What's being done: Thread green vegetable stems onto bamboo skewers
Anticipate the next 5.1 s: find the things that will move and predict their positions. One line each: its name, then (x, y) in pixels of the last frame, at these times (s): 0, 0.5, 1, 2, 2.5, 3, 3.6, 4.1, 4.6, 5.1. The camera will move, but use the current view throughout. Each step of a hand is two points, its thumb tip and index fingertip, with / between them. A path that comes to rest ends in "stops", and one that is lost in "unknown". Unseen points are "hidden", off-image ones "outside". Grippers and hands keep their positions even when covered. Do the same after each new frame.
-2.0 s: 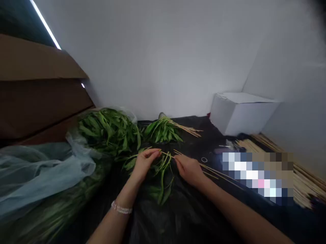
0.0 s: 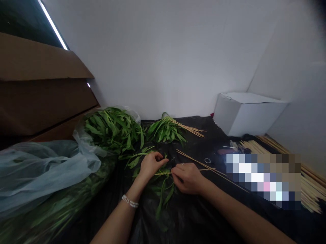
bamboo skewer with threaded greens: (168, 178) (169, 164) (170, 162) stops
small leafy green sprig: (162, 160) (158, 149) (160, 151) (160, 155) (160, 156) (162, 158) hidden hidden hidden hidden
left hand: (168, 160)/(163, 160) (160, 151)/(159, 149) (162, 150)/(161, 147) (164, 151)/(165, 149) (164, 151)/(164, 149) (165, 152)/(165, 150) (163, 149)/(162, 146) (168, 156)/(168, 155) (165, 152)/(164, 149) (166, 152)/(165, 150)
right hand: (175, 175)/(175, 177) (177, 164)/(174, 164) (178, 161)/(174, 160) stops

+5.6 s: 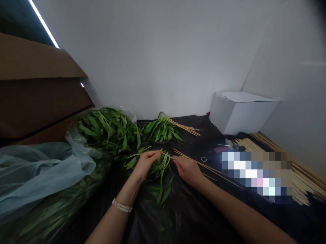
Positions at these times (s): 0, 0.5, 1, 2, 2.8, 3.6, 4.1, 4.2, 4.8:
small leafy green sprig: hidden hidden hidden (147, 175) (152, 165) (152, 166) stops
left hand: (163, 154)/(164, 152) (164, 156)/(164, 154) (167, 157)/(167, 156) (171, 181)/(170, 181) (162, 152)/(161, 152) (160, 152)/(159, 149) (160, 152)/(159, 150) (160, 152)/(159, 150) (162, 154)/(161, 152)

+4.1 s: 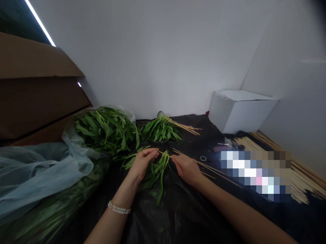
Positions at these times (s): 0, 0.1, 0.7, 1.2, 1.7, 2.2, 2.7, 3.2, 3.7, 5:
small leafy green sprig: (129, 160) (129, 160) (129, 160) (132, 158) (134, 157) (146, 154) (150, 159) (151, 160) (153, 161) (154, 165)
left hand: (158, 152)/(158, 150) (159, 152)/(158, 150) (160, 153)/(160, 152) (143, 144)/(145, 145) (142, 155)/(145, 152) (152, 148)/(152, 144) (158, 151)/(158, 149) (160, 152)/(159, 150) (161, 153)/(161, 153) (162, 156)/(162, 155)

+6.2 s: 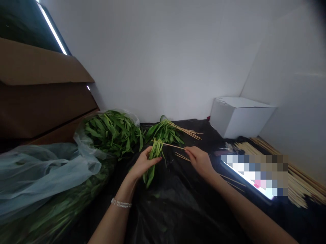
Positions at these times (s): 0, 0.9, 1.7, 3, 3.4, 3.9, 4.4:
bamboo skewer with threaded greens: (161, 148) (203, 120) (169, 123) (166, 125) hidden hidden hidden
bare bamboo skewer: (205, 168) (205, 168) (205, 168) (197, 162) (192, 152) (189, 163) (188, 164)
left hand: (162, 159)/(160, 152) (186, 205)/(189, 195) (185, 200)/(189, 187) (184, 198)/(189, 186) (158, 153)/(160, 151) (150, 157)/(150, 156) (138, 131)/(131, 126)
right hand: (187, 152)/(182, 151) (209, 135)/(209, 134) (181, 127)/(180, 127) (191, 158)/(190, 160) (174, 146)/(173, 147) (171, 159)/(170, 160) (170, 159)/(170, 160)

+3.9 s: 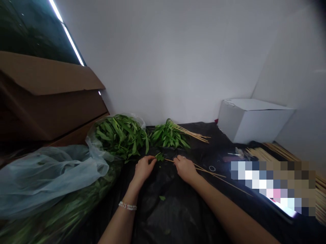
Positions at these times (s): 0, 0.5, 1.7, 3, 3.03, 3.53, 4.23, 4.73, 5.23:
bare bamboo skewer: (196, 168) (195, 168) (198, 167) (197, 165) (197, 165) (199, 165) (214, 162) stops
handful of leafy green stalks: hidden hidden (122, 132) (126, 129) (124, 130) (123, 132) (163, 168) (167, 174) (167, 174)
long thick green stalk: hidden hidden hidden hidden hidden hidden hidden (160, 161) (162, 143)
left hand: (156, 160)/(156, 159) (143, 135)/(137, 130) (125, 128)/(127, 124) (126, 114)/(120, 110) (124, 112)/(118, 108) (127, 109)/(129, 102) (150, 170)/(164, 165) (158, 160)/(157, 160) (162, 148)/(162, 146)
right hand: (177, 163)/(176, 164) (176, 163)/(176, 163) (176, 162)/(175, 163) (176, 162)/(175, 162) (176, 162)/(175, 162) (179, 161)/(177, 162) (199, 148)/(196, 146) (197, 144)/(195, 142) (181, 151)/(178, 158)

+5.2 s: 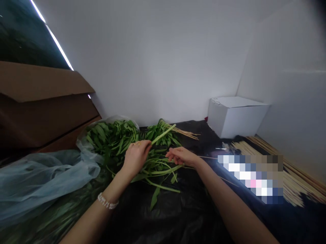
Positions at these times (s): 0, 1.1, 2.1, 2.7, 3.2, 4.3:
long thick green stalk: (152, 142) (173, 143) (168, 152) stops
left hand: (152, 147)/(153, 145) (148, 156)/(150, 153) (150, 156)/(151, 155) (153, 158)/(154, 155) (152, 157)/(153, 156) (150, 158)/(152, 159)
right hand: (170, 149)/(168, 156) (181, 141)/(181, 140) (172, 147)/(173, 147) stops

